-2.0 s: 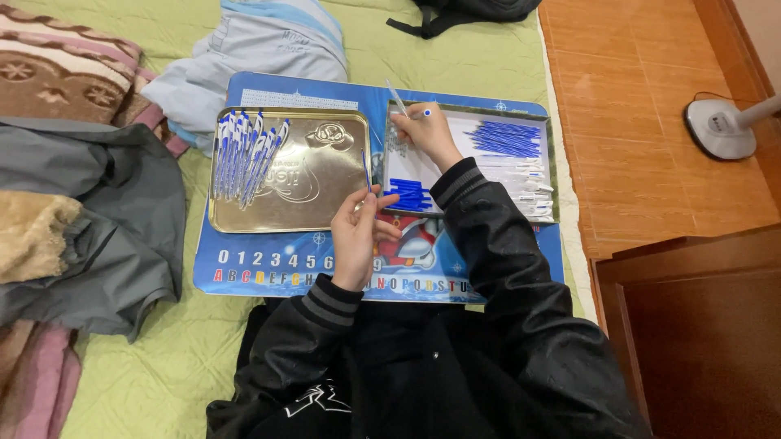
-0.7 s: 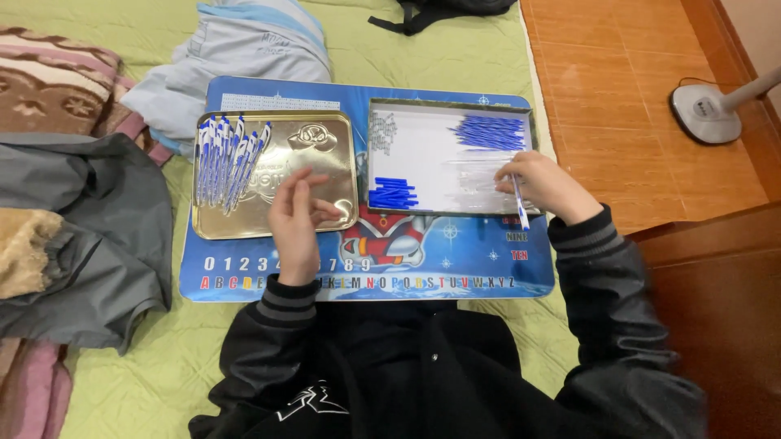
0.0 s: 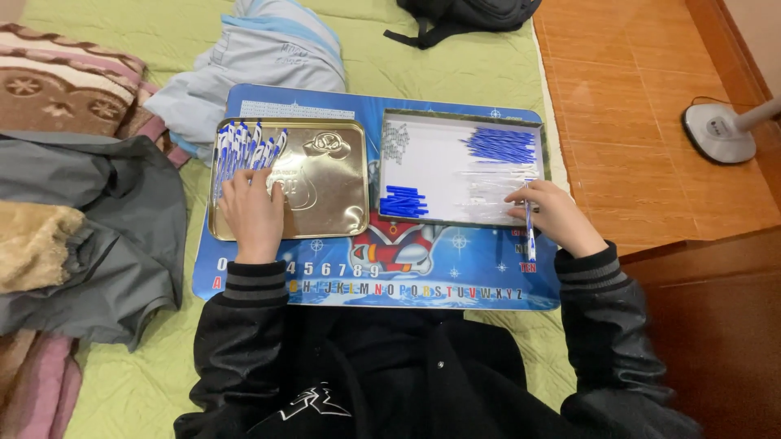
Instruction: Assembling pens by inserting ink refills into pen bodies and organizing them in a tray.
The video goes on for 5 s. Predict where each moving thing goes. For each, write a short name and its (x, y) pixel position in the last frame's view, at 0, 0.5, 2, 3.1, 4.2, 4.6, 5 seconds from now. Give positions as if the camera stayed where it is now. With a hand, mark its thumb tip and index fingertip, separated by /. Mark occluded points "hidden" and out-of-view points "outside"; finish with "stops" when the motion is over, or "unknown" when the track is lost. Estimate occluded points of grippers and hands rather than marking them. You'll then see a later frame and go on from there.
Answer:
blue and white retractable pen: (530, 228) (530, 226) (452, 251) (463, 265) (416, 244) (415, 245) (428, 273)
clear pen barrel with white clip: (271, 163) (267, 164) (380, 189) (381, 200) (356, 193) (354, 193) (358, 200)
blue pen plunger: hidden hidden (351, 187) (379, 197) (396, 204) (395, 205) hidden
left hand: (276, 185)/(270, 175) (274, 190)/(267, 177) (373, 188)/(372, 175) (388, 200)/(379, 183) (362, 194)/(359, 180) (361, 193)/(358, 180) (342, 193)/(331, 173)
right hand: (507, 215)/(507, 202) (504, 206)/(504, 195) (395, 207)/(395, 194) (419, 196)/(409, 184) (391, 215)/(393, 210) (389, 218)/(391, 211) (381, 233)/(376, 228)

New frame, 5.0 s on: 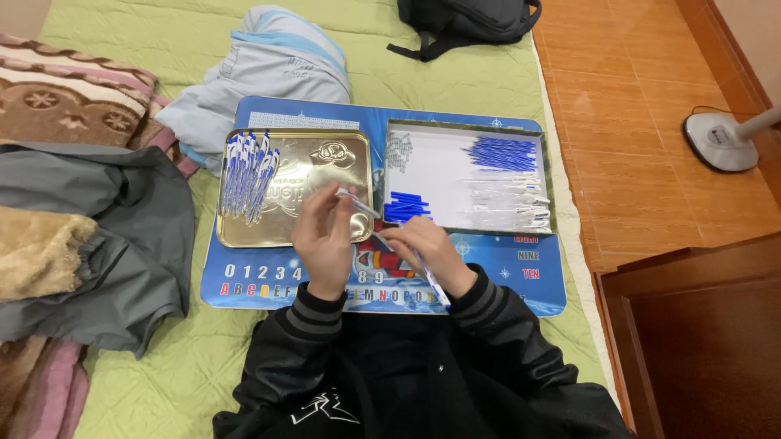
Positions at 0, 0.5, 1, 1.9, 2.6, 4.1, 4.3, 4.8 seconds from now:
blue and white retractable pen: (432, 279) (435, 237) (538, 175) (479, 158) (400, 151) (497, 167) (500, 169) (505, 164)
clear pen barrel with white clip: (364, 207) (411, 176) (527, 99) (454, 111) (398, 140) (511, 141) (513, 145) (519, 145)
thin blue ink refill: hidden (402, 185) (407, 182) (393, 178) (384, 178) (494, 147) stops
left hand: (348, 200)/(338, 181) (381, 210)/(383, 202) (391, 215)/(394, 205) (381, 211)/(384, 204) (375, 211)/(380, 201) (359, 205)/(375, 201) stops
right hand: (386, 240)/(381, 235) (396, 188)/(388, 180) (494, 115)/(482, 111) (418, 124)/(420, 125) (400, 153)/(403, 146) (500, 152)/(499, 147) (508, 153)/(504, 148) (508, 151)/(508, 147)

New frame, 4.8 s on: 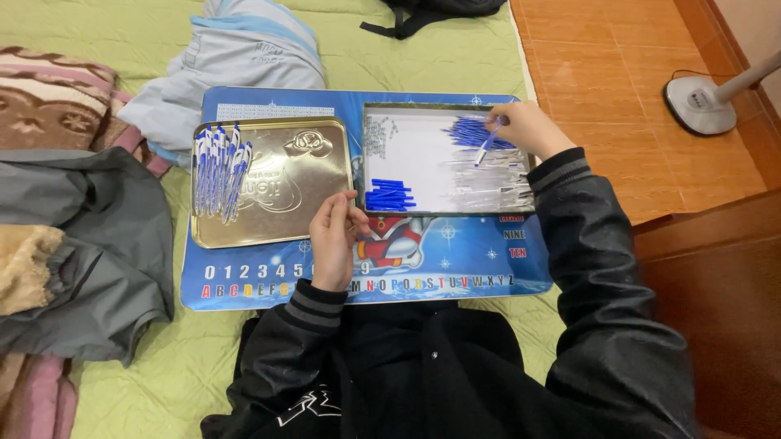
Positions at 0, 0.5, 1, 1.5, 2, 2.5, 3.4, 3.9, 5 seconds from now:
blue and white retractable pen: (486, 144) (507, 194) (503, 188) (473, 199) (445, 245) (481, 248) (442, 241) (427, 251) (414, 238)
clear pen barrel with white clip: (499, 123) (497, 177) hidden hidden hidden hidden hidden hidden hidden
clear pen barrel with white clip: hidden hidden (242, 166) (245, 171) (399, 229) (378, 214) (360, 187) (370, 203) (340, 198)
blue pen plunger: hidden hidden hidden hidden (415, 211) (380, 207) (336, 190) (384, 194) (384, 202)
left hand: (338, 197)/(355, 193) (339, 199)/(355, 194) (265, 173)/(264, 165) (250, 185)/(246, 169) (395, 244)/(404, 214) (377, 226)/(382, 207) (357, 189)/(363, 169) (378, 201)/(376, 184) (340, 201)/(330, 173)
right hand: (488, 130)/(488, 126) (498, 186)/(497, 177) (493, 178)/(490, 164) (453, 180)/(448, 163) (410, 216)/(406, 201) (431, 212)/(399, 206) (386, 195)/(387, 190) (400, 198)/(384, 176) (379, 211)/(379, 205)

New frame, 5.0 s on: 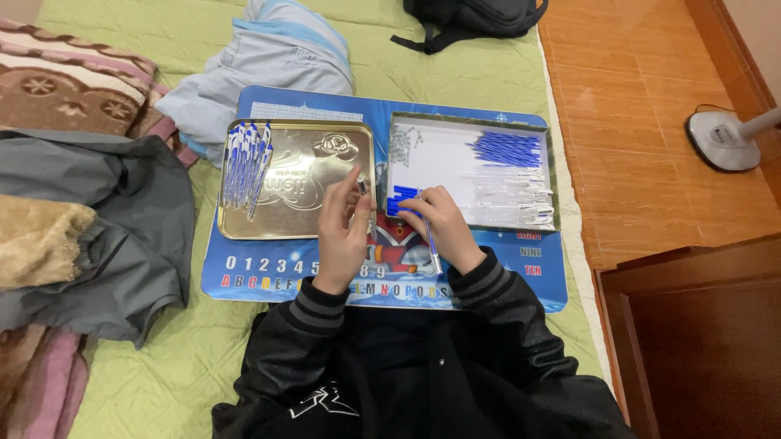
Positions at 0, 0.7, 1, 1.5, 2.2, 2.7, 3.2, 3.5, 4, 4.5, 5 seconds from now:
blue and white retractable pen: (431, 241) (436, 219) (492, 150) (447, 174) (423, 122) (463, 175) (512, 160) (530, 203) (537, 208) (508, 214) (500, 222)
clear pen barrel with white clip: (365, 195) (402, 159) (478, 66) (407, 123) (406, 104) (434, 133) (518, 140) (518, 183) (518, 190) hidden hidden
thin blue ink refill: hidden (396, 181) (404, 175) (389, 173) (357, 164) (430, 139) (500, 148) hidden hidden hidden hidden
left hand: (364, 198)/(357, 170) (392, 205)/(397, 201) (393, 209)/(398, 202) (384, 202)/(388, 196) (358, 196)/(366, 193) (377, 200)/(383, 186) (372, 199)/(388, 195) (358, 196)/(376, 191) (319, 182)/(332, 175) (266, 188)/(253, 176) (269, 187)/(262, 182)
right hand: (398, 213)/(399, 207) (388, 178)/(381, 171) (449, 100)/(440, 87) (399, 138)/(397, 144) (400, 119)/(409, 126) (428, 143)/(421, 132) (509, 143)/(512, 140) (516, 188)/(519, 182) (523, 196)/(523, 185) (487, 190)/(481, 177) (477, 198)/(472, 187)

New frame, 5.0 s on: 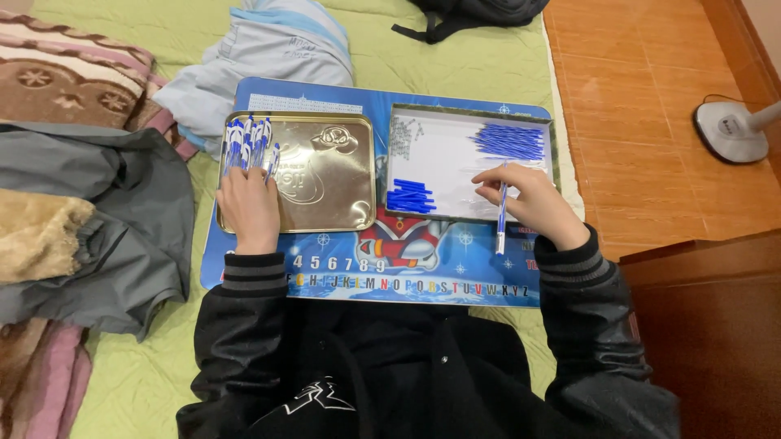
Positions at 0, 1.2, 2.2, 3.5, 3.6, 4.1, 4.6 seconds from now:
blue and white retractable pen: (502, 218) (438, 224) (434, 228) (481, 284) (482, 287) (482, 285) (472, 284)
clear pen barrel with white clip: (271, 168) (404, 217) (412, 220) (473, 263) (470, 264) (467, 252) (453, 251)
blue pen plunger: (277, 146) hidden hidden (456, 257) (455, 258) (451, 247) (437, 246)
left hand: (268, 182)/(261, 176) (396, 223)/(404, 217) (400, 251)/(408, 233) (371, 232)/(368, 214) (378, 224)/(377, 201) (383, 227)/(384, 197) (375, 222)/(375, 201)
right hand: (479, 193)/(473, 182) (415, 179)/(407, 178) (413, 181)/(403, 181) (462, 271)/(468, 255) (464, 275)/(469, 259) (459, 257)/(459, 251) (447, 254)/(445, 248)

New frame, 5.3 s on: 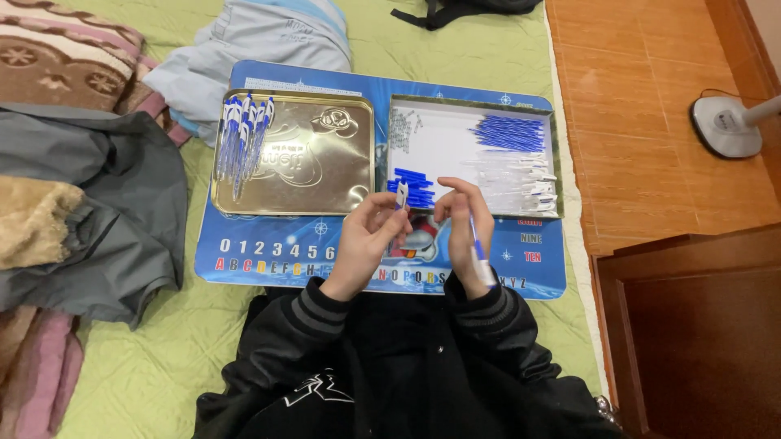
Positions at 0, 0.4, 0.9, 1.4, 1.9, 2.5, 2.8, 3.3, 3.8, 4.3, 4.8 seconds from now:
blue and white retractable pen: (478, 248) (478, 229) (465, 238) (483, 224) (516, 224) (426, 228) (434, 230) (443, 246) (495, 182) (482, 182) (474, 130)
clear pen barrel with white clip: (402, 205) (390, 176) (399, 171) (402, 171) (423, 196) (379, 187) (368, 189) (414, 197) (462, 112) (427, 129) (430, 83)
blue pen plunger: (403, 183) (377, 142) (374, 164) (385, 168) (480, 178) (404, 197) (404, 198) hidden hidden hidden hidden
thin blue ink refill: hidden hidden hidden hidden hidden hidden hidden (417, 199) (424, 189) (418, 182) (405, 166)
left hand: (401, 212)/(406, 196) (384, 167)/(397, 150) (398, 176)/(404, 158) (400, 174)/(407, 157) (416, 206)/(424, 193) (374, 195)/(382, 174) (365, 190)/(369, 166) (375, 199)/(372, 185) (416, 218)/(421, 211) (413, 213)/(417, 206) (400, 205)/(406, 200)
right hand: (451, 197)/(435, 184) (448, 193)/(442, 173) (422, 190)/(421, 178) (440, 181)/(431, 171) (481, 170)/(460, 170) (401, 207)/(400, 200) (403, 209)/(399, 203) (407, 206)/(394, 195) (448, 125)/(439, 123) (424, 145)/(418, 147) (419, 107)/(418, 113)

